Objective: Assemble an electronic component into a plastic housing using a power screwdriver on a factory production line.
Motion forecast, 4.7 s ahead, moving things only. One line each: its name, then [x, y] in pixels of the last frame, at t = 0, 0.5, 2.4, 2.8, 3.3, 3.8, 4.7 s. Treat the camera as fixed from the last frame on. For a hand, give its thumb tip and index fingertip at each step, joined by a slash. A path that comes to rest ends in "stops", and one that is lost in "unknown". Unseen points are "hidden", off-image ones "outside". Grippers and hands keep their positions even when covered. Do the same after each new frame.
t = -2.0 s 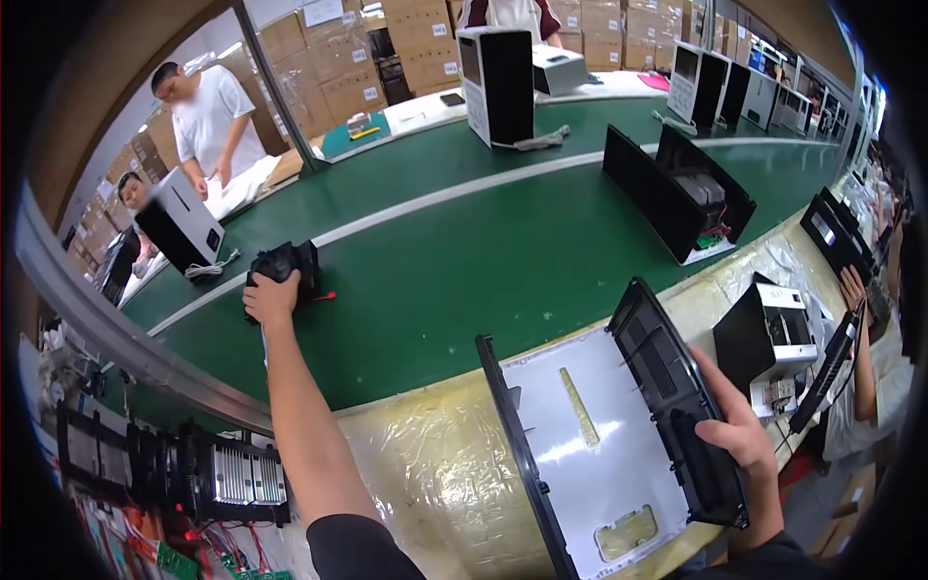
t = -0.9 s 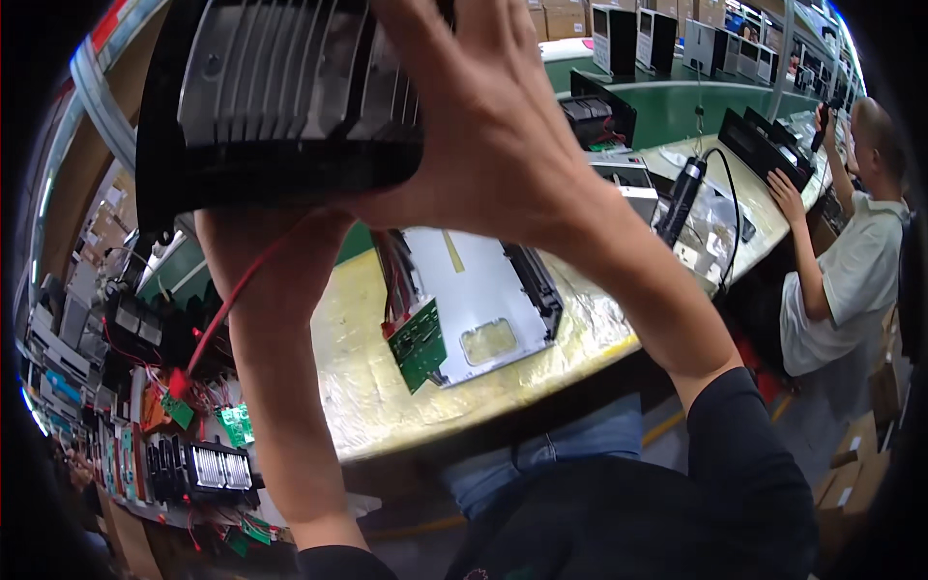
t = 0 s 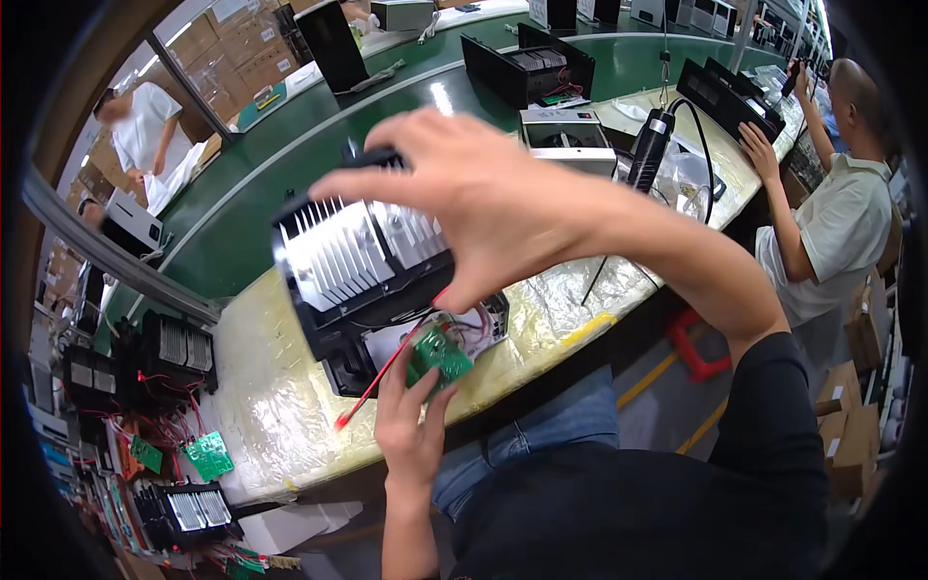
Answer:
black electric screwdriver: [648, 152] [648, 152] hidden [662, 79] [630, 81] [556, 145] [424, 165]
left hand: [448, 388]/[431, 371] [465, 352]/[457, 334] [490, 340]/[479, 329] [450, 352]/[440, 333] [451, 349]/[441, 332] stops
right hand: [443, 282]/[332, 191] [443, 282]/[372, 235] unknown

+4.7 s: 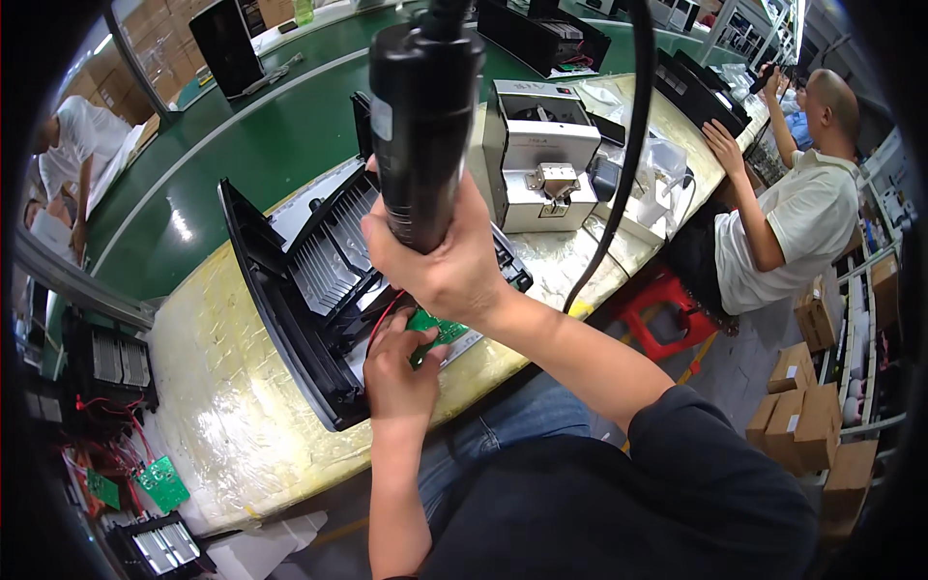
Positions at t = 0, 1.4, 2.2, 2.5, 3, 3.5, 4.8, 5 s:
black electric screwdriver: [423, 138] [527, 141] [397, 157] [358, 169] [765, 94] [645, 64] [449, 203] [391, 236]
left hand: [440, 351]/[425, 340] [428, 379]/[417, 360] [431, 381]/[418, 360] [428, 382]/[415, 361] [411, 393]/[405, 368] [414, 394]/[407, 368] [428, 381]/[430, 355] [407, 391]/[396, 371]
right hand: [363, 232]/[380, 179] [389, 238]/[411, 140] [333, 286]/[340, 208] [315, 292]/[305, 193] [657, 61]/[652, 96] [591, 85]/[597, 30] [385, 316]/[376, 249] [349, 308]/[354, 202]

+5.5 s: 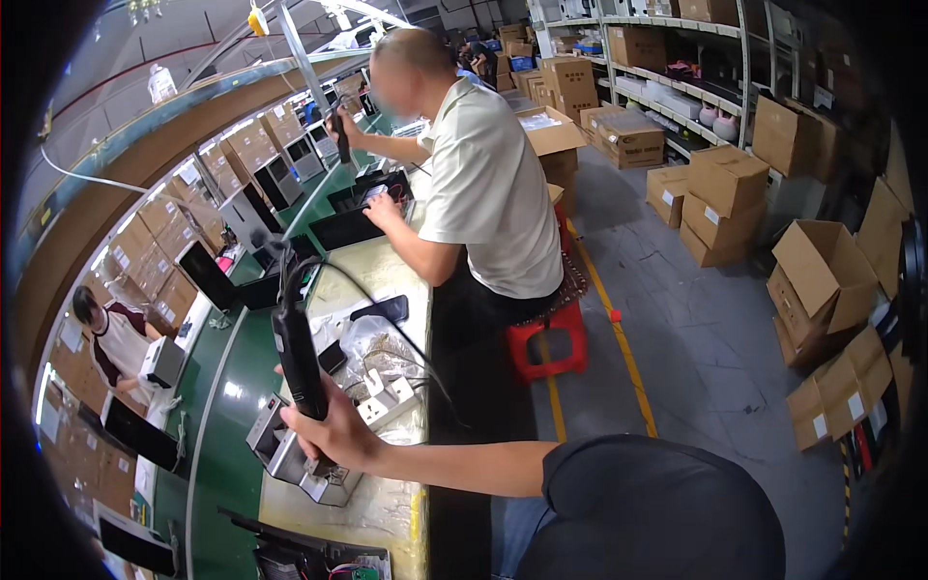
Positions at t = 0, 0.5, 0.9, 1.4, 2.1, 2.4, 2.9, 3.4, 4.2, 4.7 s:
black plastic housing with white inner panel: [304, 555] [304, 555] [266, 529] outside outside outside outside outside hidden hidden
finned heatsink module with wired green circuit board: [290, 565] [288, 565] [287, 565] [284, 564] [307, 574] [309, 575] [317, 570] outside hidden hidden
black electric screwdriver: [300, 362] [298, 413] [308, 414] stops
left hand: outside outside/[249, 565] outside/[251, 564] outside/[245, 549] outside/[268, 563] outside/[273, 563] outside/[279, 564] outside outside outside
right hand: [284, 415]/[281, 370] [307, 454]/[297, 413] [303, 563]/[273, 540] [311, 531]/[283, 502] [310, 534]/[286, 512] [312, 546]/[286, 527] [315, 548]/[289, 528] outside outside [336, 564]/[307, 534]

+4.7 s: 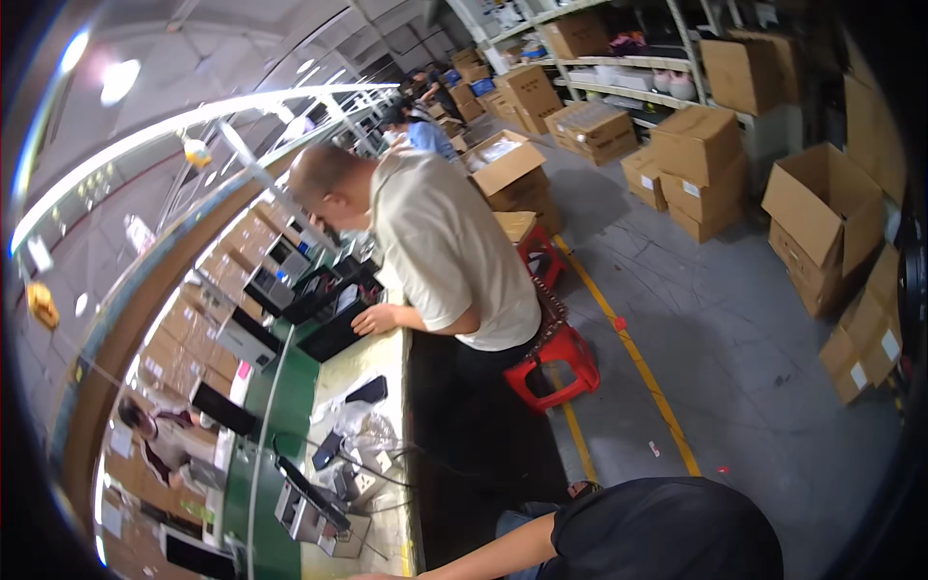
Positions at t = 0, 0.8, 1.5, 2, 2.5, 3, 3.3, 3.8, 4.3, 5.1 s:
smartphone with pink screen: [323, 448] [323, 448] [323, 448] [323, 448] [323, 448] [326, 454] [322, 452] [318, 451] [282, 382] outside
right hand: outside outside/[313, 572] outside outside [315, 410]/[310, 399] [353, 457]/[338, 441] [350, 459]/[328, 442] [349, 459]/[323, 437] [293, 393]/[302, 377] outside

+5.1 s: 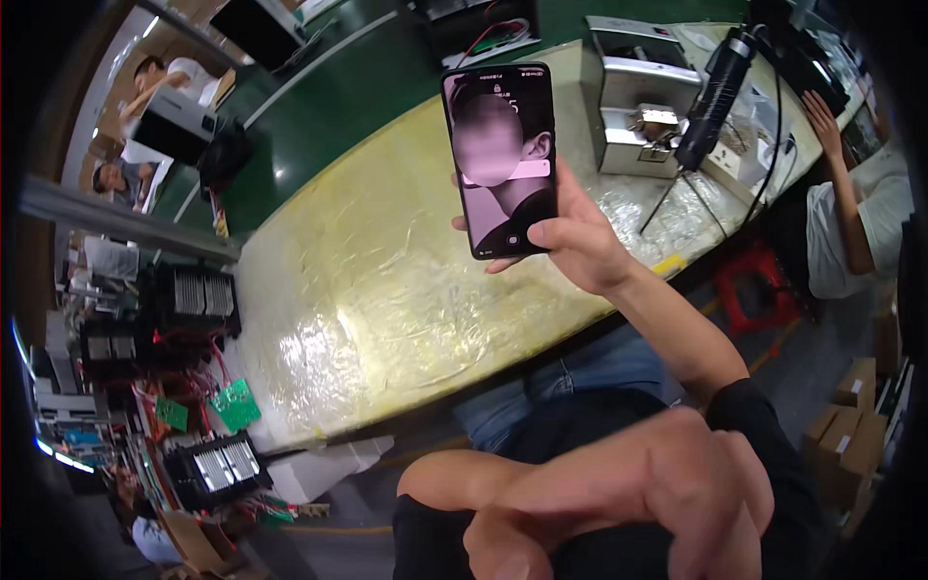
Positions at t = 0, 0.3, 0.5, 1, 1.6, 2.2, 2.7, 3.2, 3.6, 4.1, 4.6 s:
smartphone with pink screen: [502, 159] [480, 176] [474, 182] [472, 203] [480, 196] [484, 197] [488, 196] [487, 195] [518, 136] [484, 102] [503, 108]
left hand: outside outside/[632, 555] [416, 551]/[557, 533] [361, 174]/[376, 193] [424, 184]/[447, 192] [442, 187]/[451, 192] [447, 189]/[455, 192] [449, 188]/[457, 192] [420, 171]/[436, 174] [385, 181]/[391, 178] [386, 158]/[394, 160]
right hand: [536, 237]/[499, 135] [502, 240]/[477, 154] [500, 251]/[473, 155] [504, 211]/[481, 175] [500, 242]/[489, 169] [510, 238]/[493, 171] [513, 205]/[498, 173] [499, 238]/[495, 173] [547, 112]/[532, 122] [490, 104]/[491, 99] [451, 126]/[478, 81]

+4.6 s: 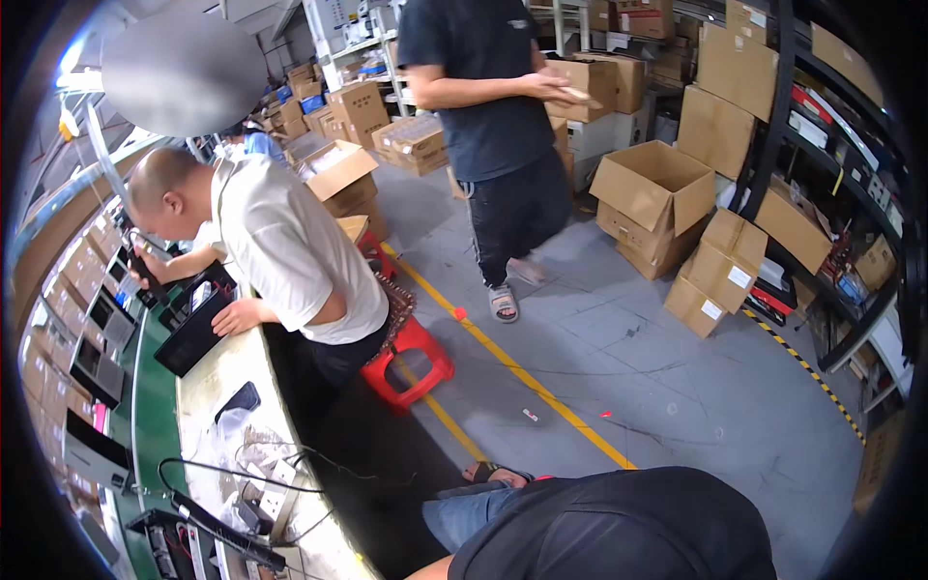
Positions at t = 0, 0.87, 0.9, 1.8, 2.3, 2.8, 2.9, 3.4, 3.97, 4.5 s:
right hand: outside outside outside outside outside/[231, 576] outside/[240, 577] outside/[240, 577] outside outside outside

